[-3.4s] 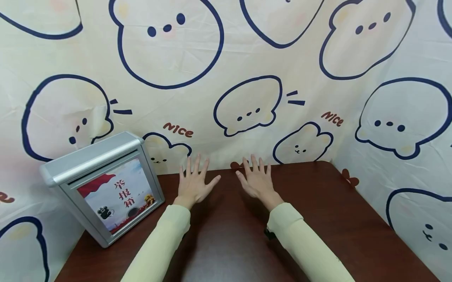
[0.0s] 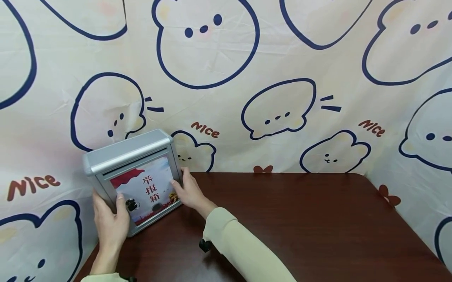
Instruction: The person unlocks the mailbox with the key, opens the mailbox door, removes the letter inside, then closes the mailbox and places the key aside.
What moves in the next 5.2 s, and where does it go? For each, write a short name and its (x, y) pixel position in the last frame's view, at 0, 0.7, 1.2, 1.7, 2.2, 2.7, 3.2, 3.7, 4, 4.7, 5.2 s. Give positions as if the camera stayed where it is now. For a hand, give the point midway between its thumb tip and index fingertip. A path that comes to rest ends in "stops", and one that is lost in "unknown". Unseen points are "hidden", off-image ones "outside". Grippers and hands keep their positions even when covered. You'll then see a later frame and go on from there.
silver mailbox with picture door: (135, 182) (140, 177) (168, 157) (212, 137) (251, 140) (263, 154) (264, 163) stops
small black mailbox key: (131, 204) (133, 199) (156, 179) (196, 156) (233, 155) (244, 167) (247, 177) stops
left hand: (103, 188) (108, 181) (137, 157) (179, 134) (219, 132) (232, 145) (234, 155) (235, 157) (234, 157) (226, 132) (238, 124)
right hand: (170, 173) (176, 170) (201, 157) (240, 143) (276, 146) (285, 159) (285, 169) (287, 168) (288, 170) (273, 178) (245, 175)

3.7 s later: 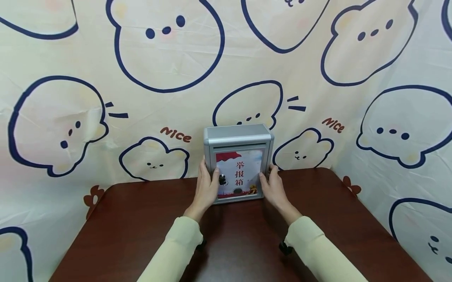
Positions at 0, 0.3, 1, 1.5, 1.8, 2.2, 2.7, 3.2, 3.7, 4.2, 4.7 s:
left hand: (207, 161) (207, 161) (197, 136) (208, 127) (209, 129) unknown
right hand: (259, 168) (261, 169) (246, 178) (219, 178) (216, 181) stops

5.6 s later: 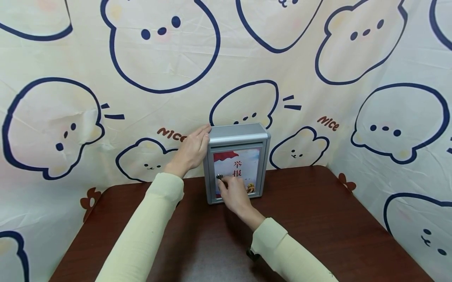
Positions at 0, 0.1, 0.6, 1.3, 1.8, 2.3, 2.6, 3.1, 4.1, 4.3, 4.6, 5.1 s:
small black mailbox key: (221, 179) (221, 178) (220, 179) (221, 180) (222, 183) (223, 185) (224, 186) (226, 188) (228, 191) (229, 192) (230, 193) (233, 195)
right hand: (214, 186) (214, 186) (214, 187) (215, 189) (217, 191) (219, 193) (219, 193) (221, 194) (224, 197) (225, 197) (226, 198) (229, 199)

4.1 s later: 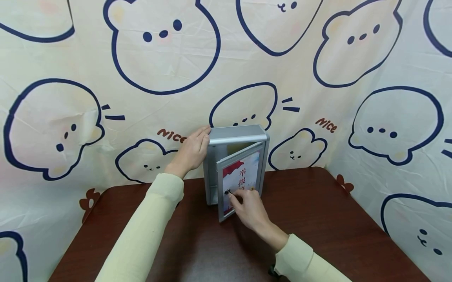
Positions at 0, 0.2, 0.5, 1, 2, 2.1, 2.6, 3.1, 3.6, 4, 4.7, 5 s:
small black mailbox key: (228, 192) (229, 192) (230, 193) (232, 195) (239, 199) (239, 199) (243, 201) (247, 202) (250, 203) (252, 204) (256, 204) (258, 205)
right hand: (224, 197) (225, 198) (225, 198) (228, 200) (235, 204) (235, 204) (239, 205) (243, 206) (246, 206) (248, 207) (252, 208) (254, 208)

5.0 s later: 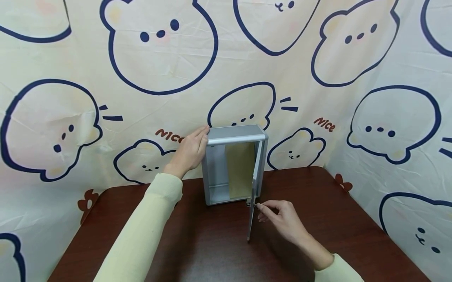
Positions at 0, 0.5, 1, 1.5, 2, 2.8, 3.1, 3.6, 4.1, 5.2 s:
small black mailbox key: (257, 204) (261, 205) (265, 205) (269, 205) hidden hidden hidden hidden hidden hidden
right hand: (252, 208) (257, 208) (260, 208) (263, 207) (267, 206) (273, 205) (275, 204) (278, 202) (279, 202) (284, 200)

